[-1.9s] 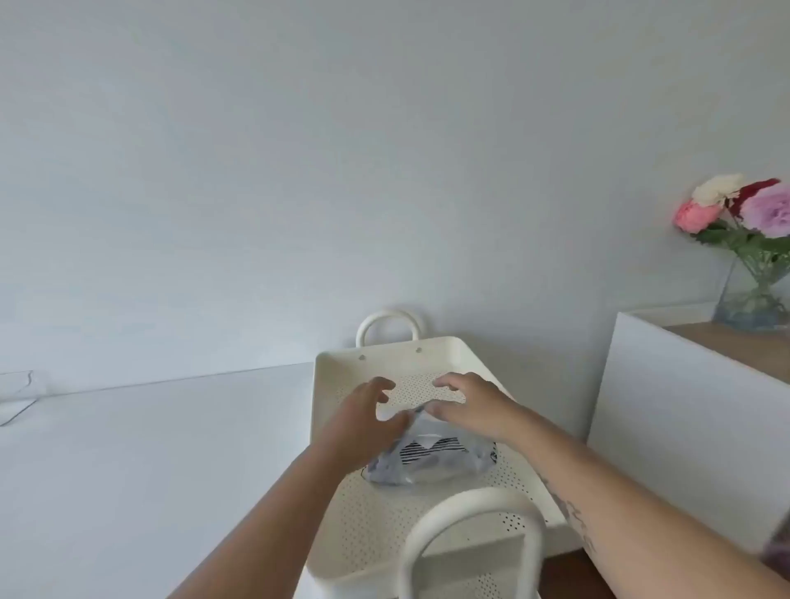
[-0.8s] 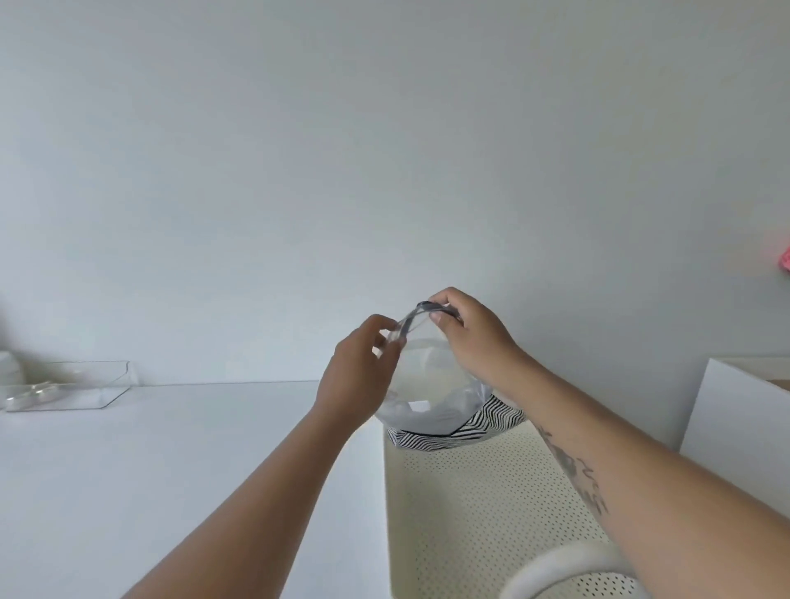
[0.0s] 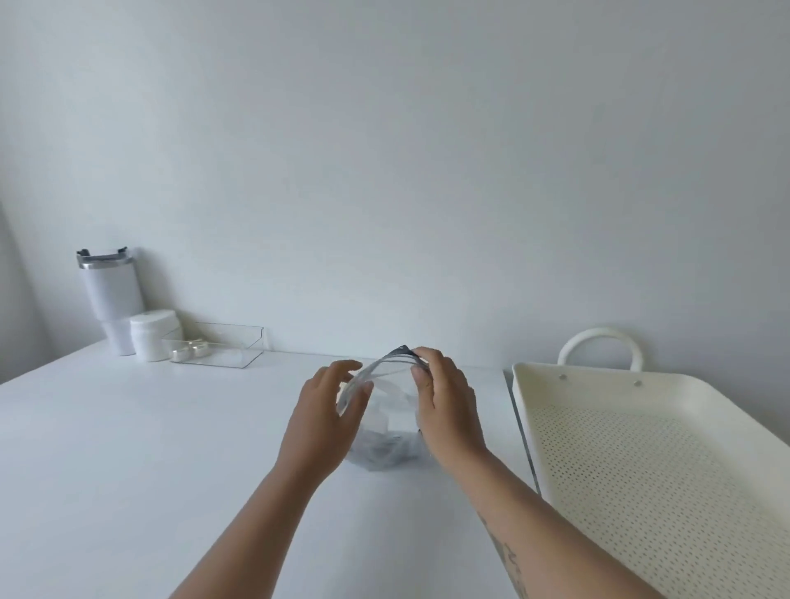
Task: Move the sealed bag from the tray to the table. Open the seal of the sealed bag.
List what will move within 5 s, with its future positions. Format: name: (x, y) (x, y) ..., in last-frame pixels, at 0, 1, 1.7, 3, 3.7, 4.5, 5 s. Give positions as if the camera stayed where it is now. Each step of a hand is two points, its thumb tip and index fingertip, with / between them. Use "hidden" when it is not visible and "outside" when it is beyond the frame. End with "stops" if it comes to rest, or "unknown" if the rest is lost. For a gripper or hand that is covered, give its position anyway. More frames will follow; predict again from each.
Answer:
clear zip bag with black stripes and seal: (388, 414) (373, 445) (372, 448) (369, 445) (363, 450) (363, 454) (373, 448)
left hand: (365, 386)/(364, 372) (334, 418)/(341, 426) (331, 428)/(324, 432) (338, 415)/(345, 415) (329, 406)/(332, 419) (357, 444)/(338, 449) (356, 441)/(326, 424)
right hand: (418, 366)/(411, 355) (421, 420)/(409, 417) (419, 433)/(423, 432) (406, 419)/(412, 419) (411, 414)/(410, 410) (386, 434)/(394, 430) (426, 418)/(429, 412)

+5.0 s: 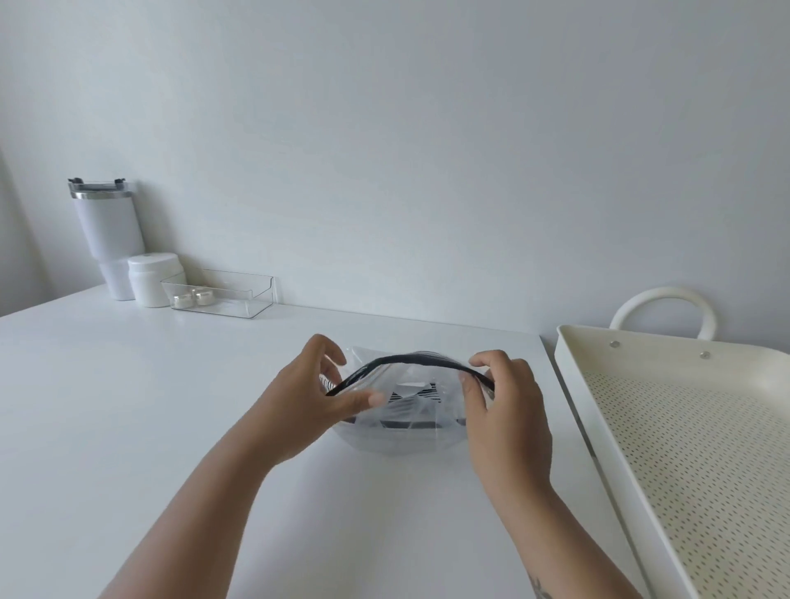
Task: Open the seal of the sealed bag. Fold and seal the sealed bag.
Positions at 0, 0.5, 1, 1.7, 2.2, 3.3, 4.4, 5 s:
clear zip bag with black stripes and seal: (402, 401) (383, 393) (402, 346) (400, 383) (409, 367) (415, 375) (366, 362) (369, 367)
left hand: (384, 390)/(345, 370) (328, 357)/(313, 370) (348, 348)/(346, 345) (327, 379)/(330, 374) (348, 350)/(353, 353) (409, 411)/(388, 321) (410, 377)/(413, 381) (389, 372)/(393, 382)
right hand: (466, 371)/(470, 364) (424, 403)/(436, 372) (453, 367)/(462, 362) (457, 390)/(466, 379) (479, 371)/(464, 364) (479, 397)/(469, 389) (413, 391)/(414, 399) (416, 394)/(413, 405)

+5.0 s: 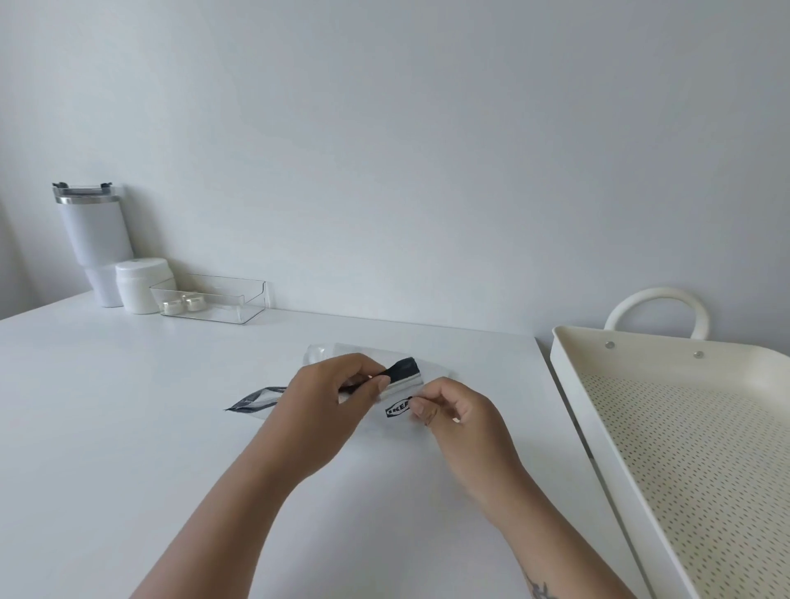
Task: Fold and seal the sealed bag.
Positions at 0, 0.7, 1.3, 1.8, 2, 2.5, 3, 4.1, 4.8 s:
clear zip bag with black stripes and seal: (364, 373) (358, 373) (367, 371) (373, 369) (372, 368) (374, 367) (377, 369) stops
left hand: (385, 378)/(389, 389) (397, 394)/(398, 391) (404, 392)/(398, 405) (413, 395)/(406, 401) (407, 391)/(402, 404) (395, 391)/(394, 400) (396, 399)/(389, 398) (401, 397)/(390, 410) (399, 409)/(399, 399)
right hand: (412, 400)/(409, 412) (415, 385)/(411, 383) (418, 384)/(414, 382) (417, 388)/(413, 391) (414, 390)/(410, 393) (421, 382)/(416, 384) (429, 379)/(425, 381) (421, 393)/(420, 396) (427, 399)/(418, 408)

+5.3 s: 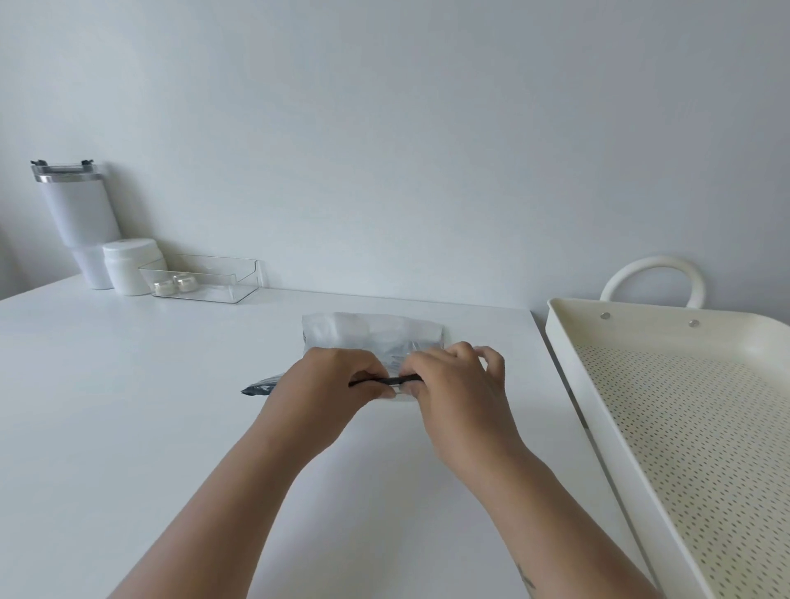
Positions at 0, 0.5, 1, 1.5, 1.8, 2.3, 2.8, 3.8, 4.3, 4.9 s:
clear zip bag with black stripes and seal: (374, 347) (379, 360) (373, 356) (366, 357) (364, 360) (364, 359) (366, 359) (370, 357) stops
left hand: (386, 384)/(385, 390) (330, 362)/(331, 378) (330, 343)/(311, 324) (380, 384)/(384, 395) (389, 400)/(383, 409) (392, 394)/(388, 404) (371, 393)/(371, 400) (383, 404)/(385, 403) (384, 399)/(380, 407) (384, 394)/(380, 398)
right hand: (413, 374)/(402, 380) (463, 373)/(448, 381) (434, 376)/(422, 386) (415, 387)/(410, 399) (406, 403)/(409, 412) (408, 401)/(410, 406) (428, 389)/(425, 398) (407, 386)/(402, 394) (408, 387)/(402, 401) (411, 382)/(406, 394)

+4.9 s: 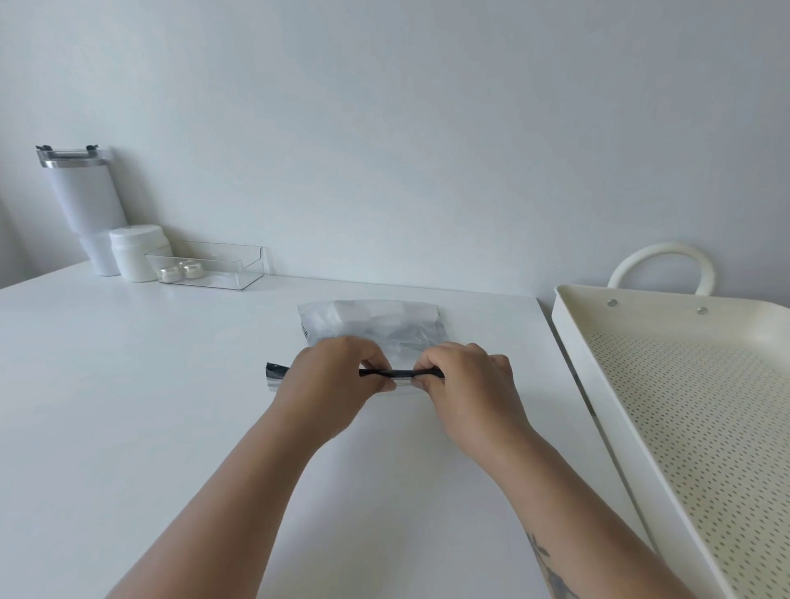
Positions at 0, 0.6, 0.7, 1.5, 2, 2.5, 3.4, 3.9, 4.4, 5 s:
clear zip bag with black stripes and seal: (380, 340) (390, 341) (391, 342) (400, 340) (401, 340) (408, 341) (419, 339) (407, 344) (364, 368) (372, 381)
left hand: (391, 378)/(388, 381) (393, 375)/(391, 377) (390, 374)/(392, 382) (396, 376)/(393, 382) (388, 376)/(389, 386) (385, 372)/(383, 384) (385, 379)/(375, 375) (359, 307)/(377, 349) (345, 345)/(347, 348) (339, 344)/(338, 330)
right hand: (418, 366)/(413, 377) (424, 364)/(414, 372) (425, 370)/(412, 377) (413, 371)/(404, 383) (404, 375)/(402, 381) (411, 375)/(409, 376) (417, 376)/(419, 386) (398, 391)/(395, 390) (459, 395)/(417, 403) (391, 380)/(395, 346)

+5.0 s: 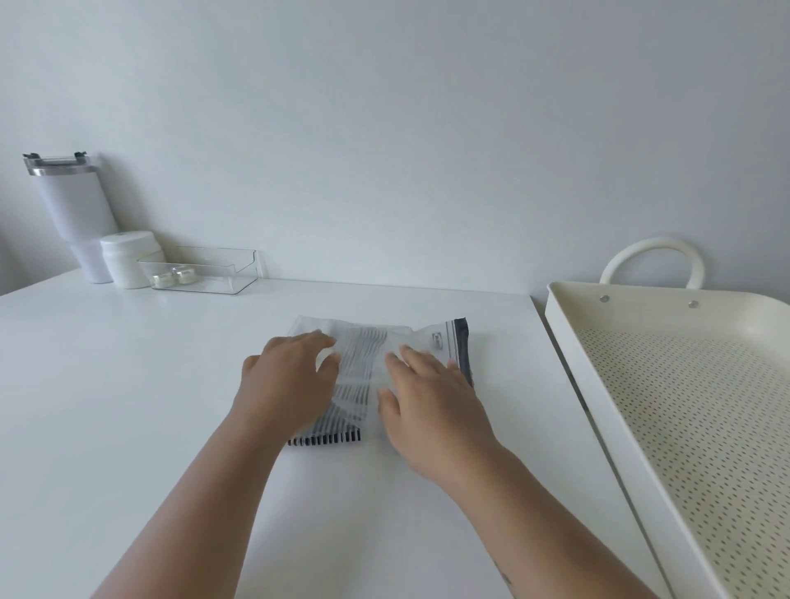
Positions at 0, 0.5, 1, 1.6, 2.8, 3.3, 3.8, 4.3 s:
clear zip bag with black stripes and seal: (367, 383) (393, 399) (408, 406) (411, 412) (409, 409) (414, 403) (416, 407) (415, 413)
left hand: (333, 347)/(331, 332) (337, 343)/(345, 334) (353, 371)/(352, 349) (351, 374)/(353, 353) (350, 377)/(353, 391) (349, 388)/(346, 401) (361, 374)/(364, 374) (420, 433)/(412, 401)
right hand: (385, 382)/(389, 347) (433, 374)/(434, 363) (376, 359)/(380, 331) (389, 365)/(396, 337) (433, 354)/(442, 329) (382, 404)/(383, 376) (441, 434)/(460, 385) (500, 435)/(497, 451)

